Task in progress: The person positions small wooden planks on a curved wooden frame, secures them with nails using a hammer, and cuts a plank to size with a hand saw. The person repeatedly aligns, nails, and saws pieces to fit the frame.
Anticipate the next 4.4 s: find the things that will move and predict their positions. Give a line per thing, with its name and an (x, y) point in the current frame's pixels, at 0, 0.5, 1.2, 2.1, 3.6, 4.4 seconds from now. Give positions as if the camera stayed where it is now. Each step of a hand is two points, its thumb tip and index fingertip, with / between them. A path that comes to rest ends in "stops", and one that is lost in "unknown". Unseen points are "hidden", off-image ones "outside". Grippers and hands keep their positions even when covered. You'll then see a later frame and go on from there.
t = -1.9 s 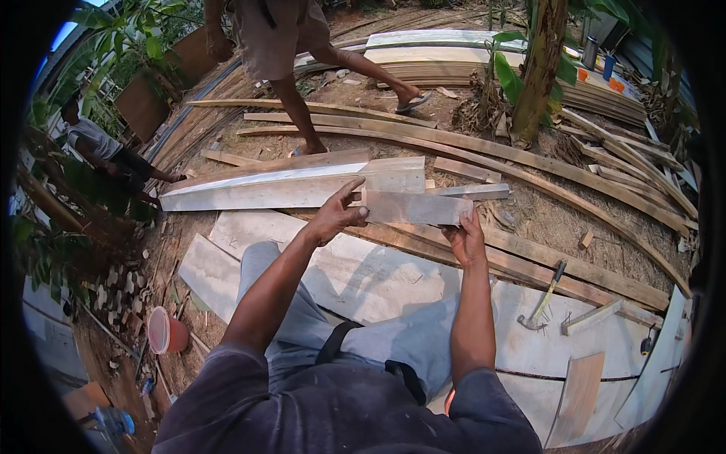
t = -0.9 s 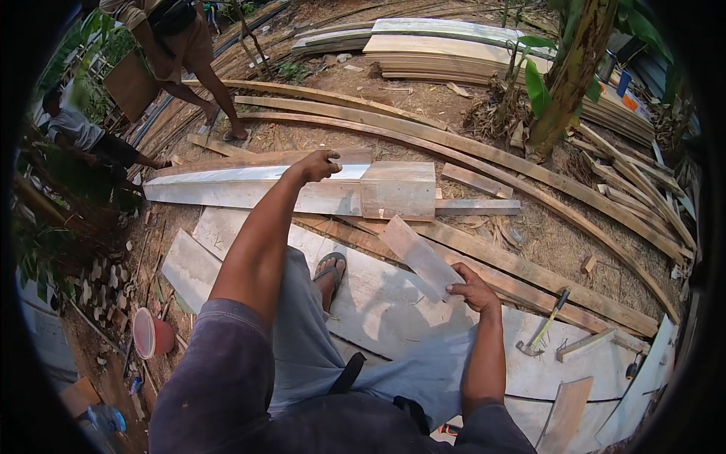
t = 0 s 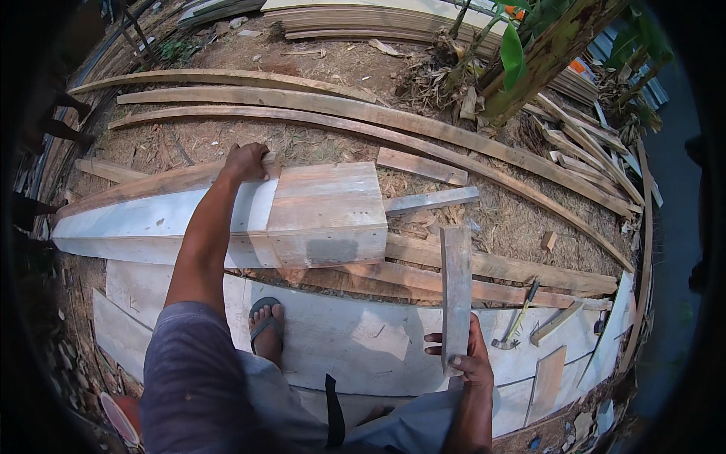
short wooden plank: (456, 297) (466, 308) (441, 338) (393, 328) (312, 378) (313, 374)
long tapered wooden frame: (247, 216) (231, 291) (230, 351) (185, 366) (196, 356) (207, 363)
left hand: (265, 181)/(265, 156) (234, 234)/(232, 209) (259, 309)/(260, 304) (235, 307)/(233, 305) (277, 383)/(279, 334) (281, 377)/(280, 334)
right hand: (458, 359)/(456, 310) (453, 346)/(468, 288) (435, 361)/(448, 335) (375, 336)/(396, 305) (351, 382)/(343, 361) (352, 380)/(347, 352)

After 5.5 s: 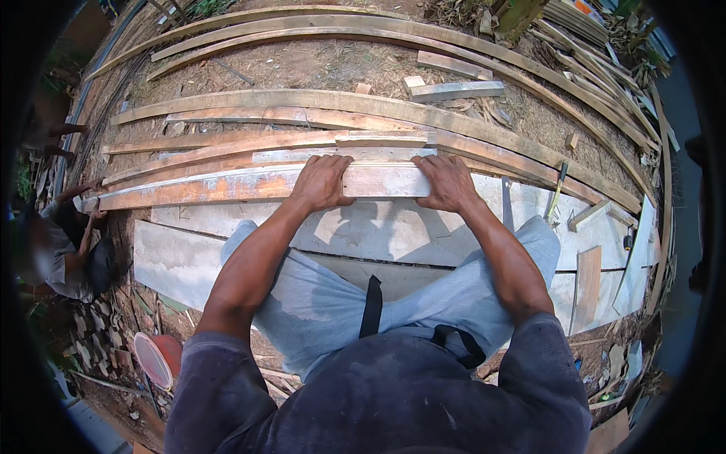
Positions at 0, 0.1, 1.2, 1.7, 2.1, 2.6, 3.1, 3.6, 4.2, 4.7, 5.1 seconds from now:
short wooden plank: (387, 180) (386, 179) (393, 241) (388, 252) (395, 253) (392, 246) (389, 239) (382, 255) stops
long tapered wooden frame: (278, 173) (277, 173) (288, 185) (292, 187) (302, 177) (302, 177) (313, 188) (306, 184) (300, 186) (285, 195) (280, 193)
long grey wooden block: (456, 91) (456, 91) (456, 91) (456, 91) (456, 91) (456, 91) (456, 91) (456, 91) (452, 90) (452, 92) (454, 56)
left hand: (350, 201)/(348, 161) (350, 200)/(349, 160) (346, 242)/(356, 216) (345, 248)/(352, 226) (436, 220)/(443, 201) (507, 254)/(518, 235) (343, 171)/(347, 124) (336, 174)/(334, 127) (334, 201)/(333, 152) (338, 209)/(336, 162) (339, 209)/(336, 161)
right hand: (419, 204)/(416, 161) (419, 206)/(415, 162) (428, 221)/(428, 231) (447, 227)/(454, 221) (420, 268)/(434, 235) (411, 255)/(429, 235) (415, 252)/(430, 235) (428, 252)/(437, 226) (449, 98)/(446, 79) (447, 96)/(446, 80) (466, 60)/(472, 44)

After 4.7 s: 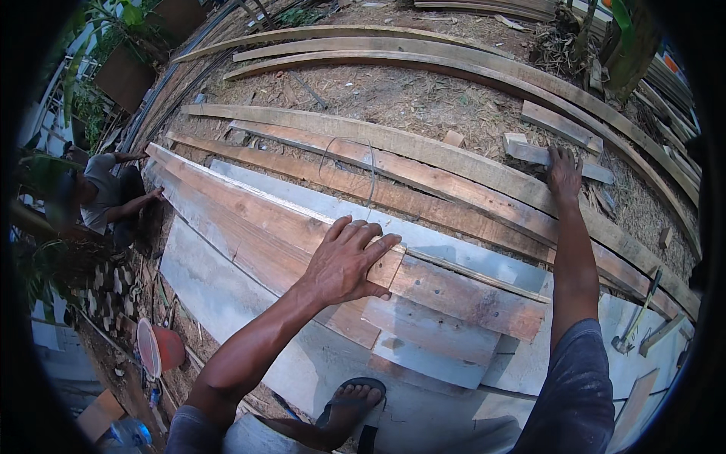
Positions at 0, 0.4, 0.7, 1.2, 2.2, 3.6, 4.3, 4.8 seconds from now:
long tapered wooden frame: (315, 267) (310, 261) (313, 264) (301, 261) (268, 237) (330, 266) (349, 268) (332, 263)
long grey wooden block: (560, 162) (590, 110) (421, 230) (473, 246) (331, 184) (361, 167) (332, 168) (342, 174)
left hand: (384, 299)/(396, 238) (384, 300)/(396, 236) (382, 302)/(395, 238) (386, 296)/(398, 232) (396, 294)/(406, 238) (345, 197)/(341, 171) (329, 182)/(331, 160) (355, 344)/(351, 338)
right hand: (552, 165)/(552, 144) (600, 121)/(604, 97) (450, 243)/(442, 201) (506, 271)/(510, 238) (372, 170)/(337, 154) (477, 324)/(513, 276) (478, 310)/(509, 261) (470, 388)/(503, 372)

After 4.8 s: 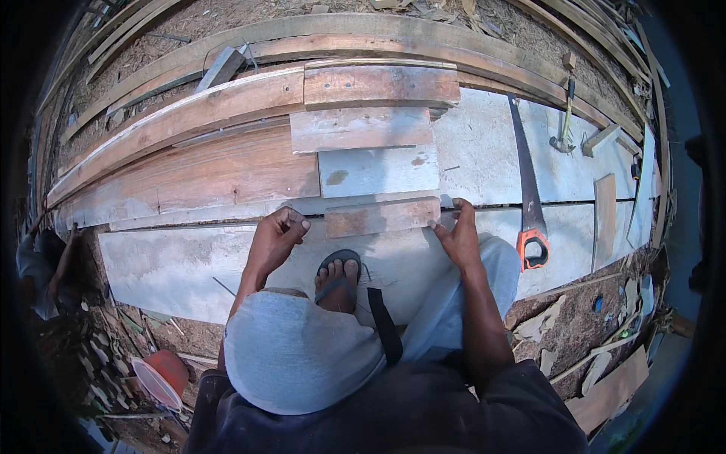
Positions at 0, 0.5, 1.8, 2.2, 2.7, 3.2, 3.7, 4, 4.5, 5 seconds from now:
short wooden plank: (382, 217) (383, 198) (380, 189) (382, 190) (383, 189) (381, 191) (394, 188) (393, 190) (380, 193) (381, 193)
long tapered wooden frame: (250, 148) (250, 148) (247, 148) (237, 156) (244, 159) (253, 156) (250, 158) (247, 155) (242, 160) (241, 161)
left hand: (303, 219)/(298, 218) (332, 208)/(329, 198) (329, 109)/(320, 45) (339, 111)/(327, 51) (339, 111)/(328, 49) (332, 112)/(322, 47) (371, 196)/(391, 164) (368, 197)/(388, 162) (325, 205)/(333, 157) (320, 199)/(333, 157)
right hand: (436, 217)/(459, 188) (433, 201)/(443, 182) (423, 187)/(432, 165) (428, 185)/(435, 165) (429, 186)/(436, 165) (426, 188)/(432, 167) (422, 191)/(429, 164) (424, 191)/(430, 164) (428, 190)/(432, 168) (430, 188)/(434, 166)

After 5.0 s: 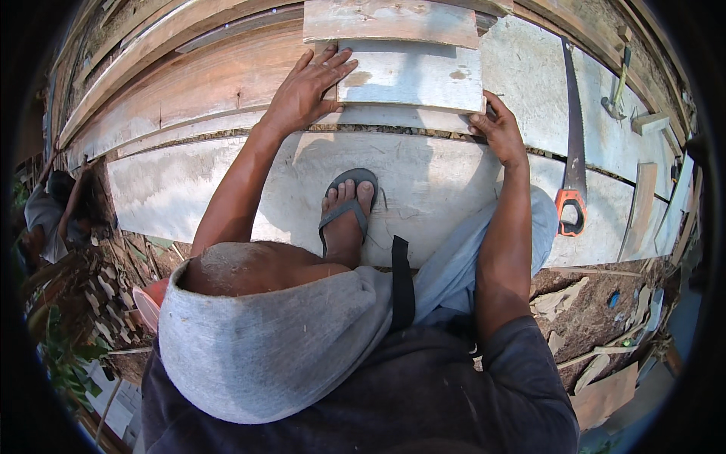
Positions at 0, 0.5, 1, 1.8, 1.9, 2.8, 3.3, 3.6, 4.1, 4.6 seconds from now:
short wooden plank: (411, 108) (413, 107) (416, 106) (416, 106) (415, 106) (426, 108) stops
long tapered wooden frame: (250, 62) (245, 58) (241, 49) (245, 51) (245, 53) (247, 46) stops
left hand: (338, 108)/(357, 60) (336, 107)/(354, 62) (330, 107)/(349, 62) (332, 108)/(353, 64) (331, 107)/(352, 63) (418, 113)/(428, 94) (405, 123)/(404, 123) (351, 85)/(353, 90) (389, 73)/(385, 75) (417, 89)/(415, 87)
right hand: (468, 114)/(474, 92) (465, 114)/(471, 92) (460, 113)/(467, 92) (465, 113)/(471, 90) (464, 114)/(469, 90) (494, 119)/(498, 117) (492, 168)/(503, 145) (538, 255)/(548, 247) (592, 166)/(596, 161) (612, 89)/(609, 87)

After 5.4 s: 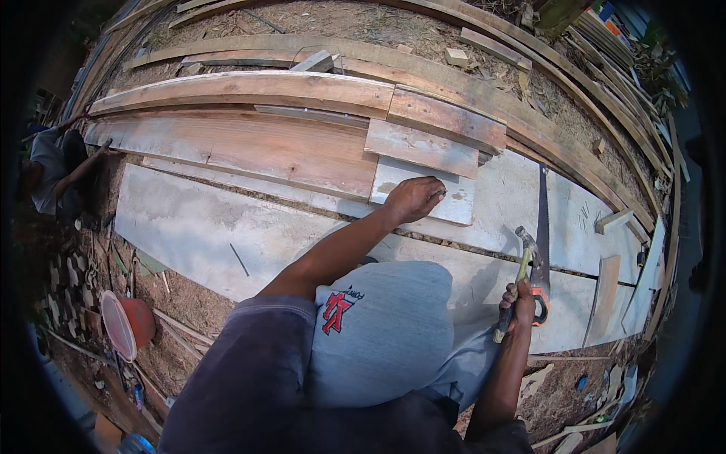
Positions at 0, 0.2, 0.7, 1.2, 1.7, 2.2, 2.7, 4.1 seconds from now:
yellow-handled claw hammer: (518, 278) (497, 267) (485, 265) (476, 264) (496, 274) (487, 269) (506, 273) (436, 255)
left hand: (442, 196)/(440, 191) (443, 197)/(442, 192) (443, 198)/(441, 192) (438, 196)/(437, 192) (434, 194)/(435, 189) (436, 194)/(435, 189) (433, 192)/(432, 188) (371, 187)/(373, 177)
right hand: (525, 279)/(521, 274) (496, 269)/(495, 259) (484, 266)/(488, 252) (476, 263)/(482, 249) (498, 278)/(503, 262) (487, 276)/(493, 259) (502, 276)/(507, 264) (431, 275)/(442, 249)

